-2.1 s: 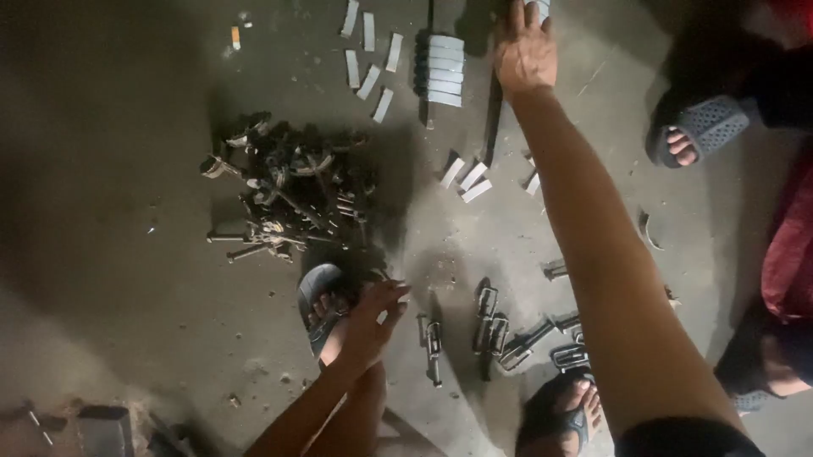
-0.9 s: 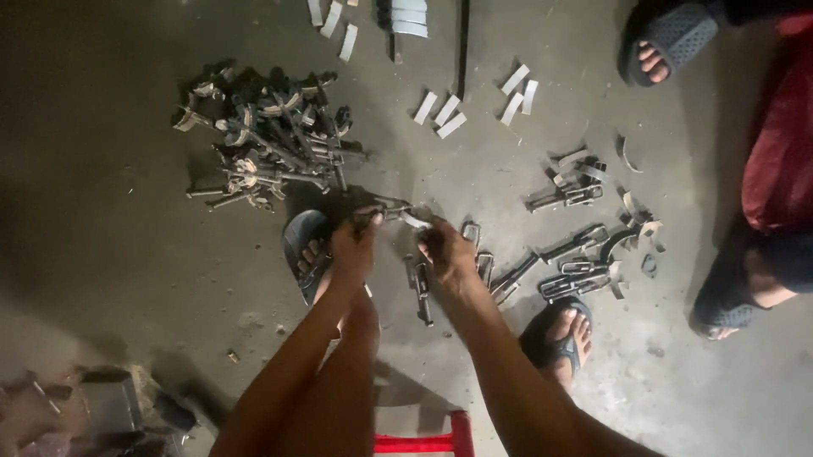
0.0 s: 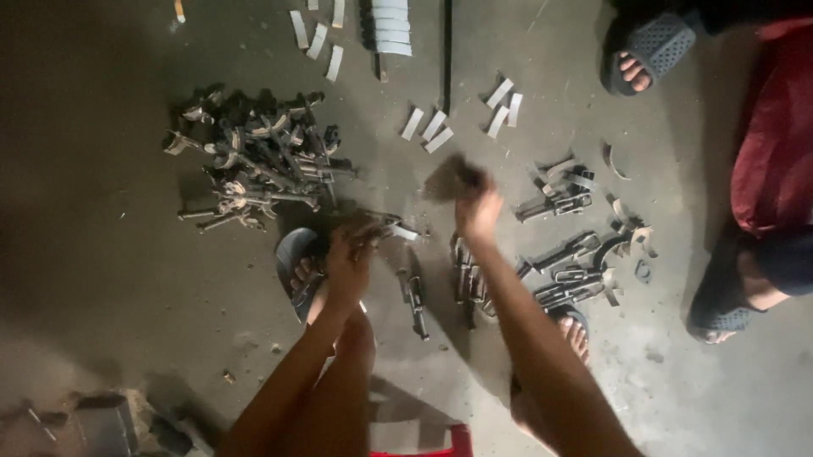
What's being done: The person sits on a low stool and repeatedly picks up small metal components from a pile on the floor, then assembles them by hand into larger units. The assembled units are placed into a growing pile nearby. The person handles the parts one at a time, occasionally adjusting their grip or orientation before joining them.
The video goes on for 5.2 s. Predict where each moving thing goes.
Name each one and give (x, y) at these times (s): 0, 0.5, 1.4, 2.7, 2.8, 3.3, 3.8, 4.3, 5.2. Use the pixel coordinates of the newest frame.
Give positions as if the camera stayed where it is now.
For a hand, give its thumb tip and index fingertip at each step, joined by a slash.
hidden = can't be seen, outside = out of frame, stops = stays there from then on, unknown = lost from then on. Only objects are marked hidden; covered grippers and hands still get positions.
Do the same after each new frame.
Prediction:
pale lining strip with orange underside: (438, 140) (436, 144) (405, 243) (407, 233) (407, 233) (408, 226) (411, 230) (414, 234) hidden
curved metal backing plate: hidden hidden hidden hidden (541, 201) (442, 240) (431, 229) (422, 237) hidden
metal screw clamp with loop frame: (382, 217) (382, 217) (382, 217) (382, 217) (382, 217) (382, 217) (382, 217) (398, 225) (430, 240)
left hand: (373, 240)/(362, 227) (370, 241)/(359, 228) (378, 235)/(370, 227) (373, 237)/(358, 221) (374, 240)/(362, 226) (390, 226)/(380, 215) (398, 220)/(392, 218) (410, 225)/(405, 211) (419, 241)/(399, 215)
right hand: (455, 171)/(466, 176) (444, 146)/(462, 135) (419, 249)/(415, 252) (564, 168)/(585, 154) (538, 187)/(536, 191) (438, 242)/(439, 238) (424, 233)/(426, 224) (415, 240)/(420, 223) (441, 253)/(445, 246)

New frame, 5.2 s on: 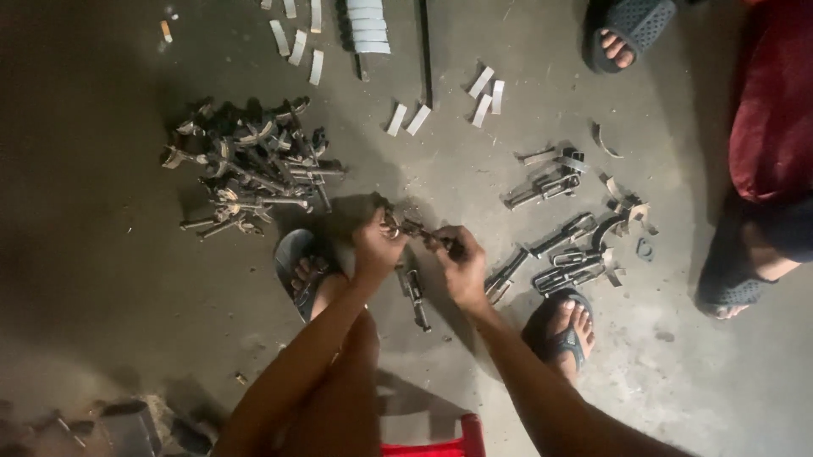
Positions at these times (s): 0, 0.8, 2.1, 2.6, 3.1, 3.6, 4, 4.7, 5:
curved metal clutch shoe: (390, 227) (413, 248) (406, 250) (399, 252) (381, 243) (377, 244) (375, 247) (389, 256) (388, 255)
metal screw clamp with loop frame: (422, 234) (423, 265) (418, 270) (416, 271) (407, 262) (400, 264) (398, 266) stops
left hand: (410, 235)/(389, 210) (424, 266)/(423, 229) (404, 279)/(410, 231) (412, 271)/(407, 230) (388, 261)/(388, 215) (380, 265)/(381, 221) (382, 267)/(381, 221) (395, 279)/(401, 232) (398, 285)/(397, 231)
right hand: (428, 244)/(432, 237) (416, 258)/(425, 250) (408, 257)/(414, 254) (406, 259)/(410, 252) (405, 274)/(421, 286) (404, 287)/(416, 284) (411, 284)/(416, 284) (394, 264)/(397, 251) (399, 266)/(402, 256)

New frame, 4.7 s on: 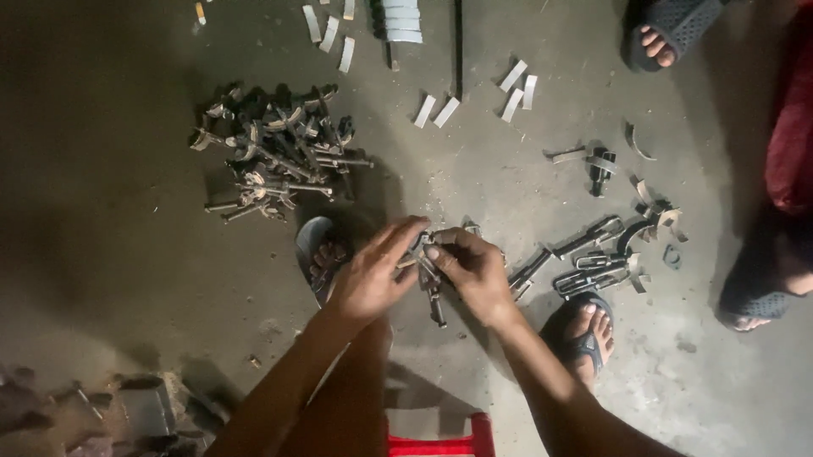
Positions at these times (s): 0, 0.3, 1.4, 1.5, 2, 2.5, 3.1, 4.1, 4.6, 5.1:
curved metal clutch shoe: (414, 245) (413, 244) (411, 250) (410, 249) (407, 252) (387, 239) (391, 245) (396, 249) (397, 249) (393, 237)
metal screw clamp with loop frame: (427, 260) (426, 261) (424, 266) (424, 266) (422, 268) (410, 261) (411, 267) (408, 267) (410, 269) (402, 258)
left hand: (417, 269)/(428, 222) (421, 275)/(423, 221) (406, 273)/(416, 226) (406, 276)/(416, 228) (411, 278)/(413, 229) (395, 261)/(384, 217) (399, 265)/(395, 219) (397, 270)/(406, 223) (402, 267)/(407, 226) (392, 260)/(405, 215)
right hand: (419, 254)/(423, 240) (424, 256)/(427, 246) (425, 255)/(424, 248) (421, 255)/(420, 249) (420, 259)/(421, 252) (425, 291)/(440, 289) (429, 270)/(440, 301) (402, 287)/(416, 285) (404, 288)/(422, 305) (396, 294)/(408, 299)

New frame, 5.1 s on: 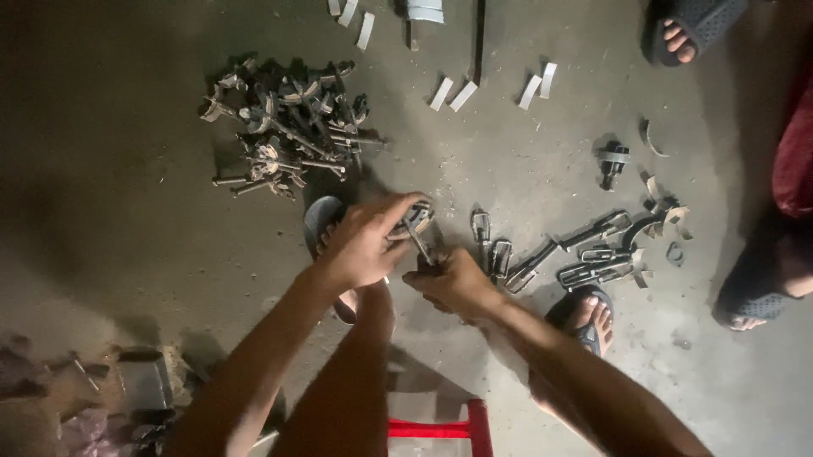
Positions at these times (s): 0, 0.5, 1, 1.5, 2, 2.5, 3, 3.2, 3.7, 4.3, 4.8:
curved metal clutch shoe: (412, 220) (411, 210) (427, 221) (415, 193) (405, 202) (382, 228) (361, 229) (369, 235) (372, 242) (374, 229) (373, 229)
metal screw clamp with loop frame: (418, 241) (421, 234) (429, 243) (428, 212) (421, 221) (409, 246) (398, 241) (398, 246) (398, 249) (399, 239) (398, 238)
metal screw clamp with loop frame: hidden hidden hidden hidden hidden (443, 281) (460, 255) (442, 248) (435, 252) (448, 242) (452, 242)
left hand: (407, 243)/(425, 197) (404, 239)/(424, 189) (418, 242)/(448, 198) (409, 238)/(424, 158) (406, 225)/(420, 154) (395, 222)/(400, 194) (381, 252)/(355, 219) (394, 256)/(387, 231) (405, 263)/(401, 241) (419, 251)/(410, 229) (409, 245)/(398, 227)
right hand: (410, 278)/(422, 283) (408, 267)/(422, 245) (404, 286)/(428, 293) (427, 247)/(434, 255) (421, 257)/(427, 257) (429, 260)/(449, 265) (430, 268)/(451, 233) (413, 255)/(432, 243) (413, 247)/(427, 242) (444, 229)/(444, 238) (449, 224)/(445, 231)

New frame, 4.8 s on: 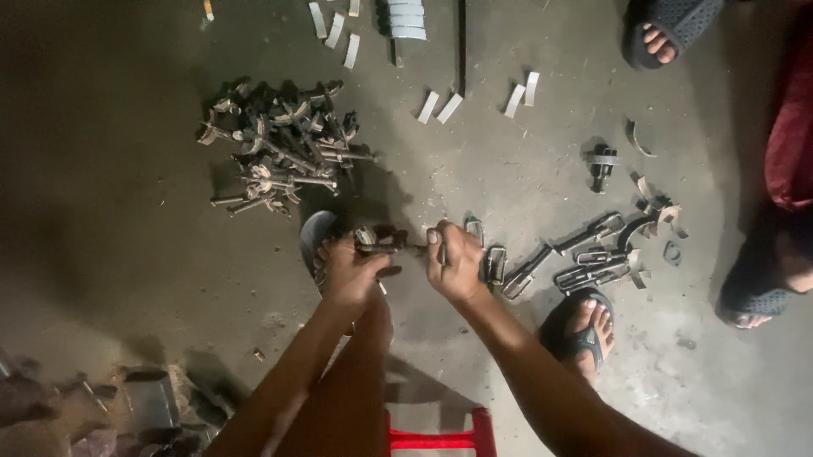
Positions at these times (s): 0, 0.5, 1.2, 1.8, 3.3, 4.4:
curved metal clutch shoe: (365, 240) (370, 237) (402, 244) (412, 226) (405, 211) (412, 208)
metal screw clamp with loop frame: (389, 248) (401, 244) (419, 256) (434, 241) (412, 234) (406, 225)
metal screw clamp with loop frame: (441, 249) (454, 247) (434, 282) (446, 291) (427, 290) (420, 214)
left hand: (400, 254)/(389, 237) (395, 255)/(373, 225) (411, 248)/(413, 232) (414, 253)/(414, 212) (418, 241)/(402, 226) (411, 243)/(400, 236)
right hand: (436, 232)/(434, 238) (453, 230)/(438, 246) (448, 242)/(436, 264) (467, 244)/(453, 264) (430, 263)/(422, 268) (402, 201)/(411, 193)

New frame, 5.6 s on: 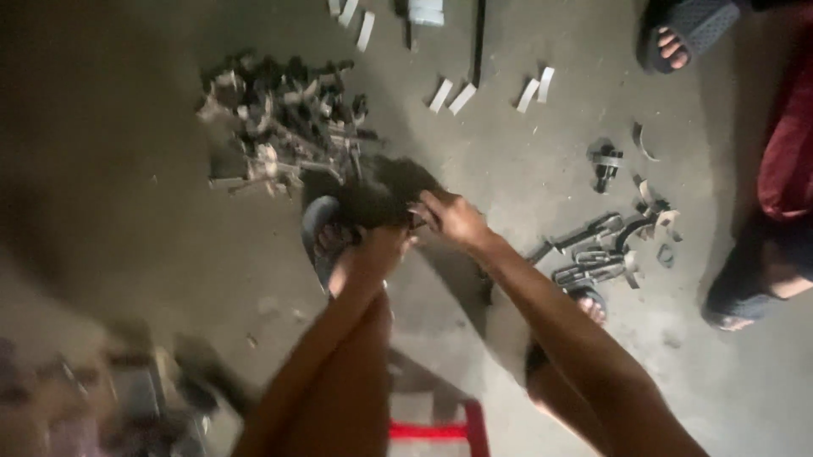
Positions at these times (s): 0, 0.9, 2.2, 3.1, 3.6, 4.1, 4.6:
curved metal clutch shoe: hidden (446, 201) (454, 216) hidden hidden hidden hidden
metal screw clamp with loop frame: (414, 223) (430, 217) (436, 231) hidden hidden hidden hidden
metal screw clamp with loop frame: (428, 217) (469, 273) (455, 276) (441, 270) (469, 271) stops
left hand: (417, 236)/(402, 228) (418, 236)/(419, 215) (423, 239)/(411, 254) (217, 134)/(208, 129) (397, 310)/(386, 306) (426, 243)/(420, 230) (415, 254)/(428, 245)
right hand: (418, 209)/(422, 203) (470, 264)/(473, 266) (443, 265)/(451, 259) (435, 277)/(443, 271) (459, 289)/(469, 268) (540, 252)/(546, 255) (609, 280)/(617, 256)

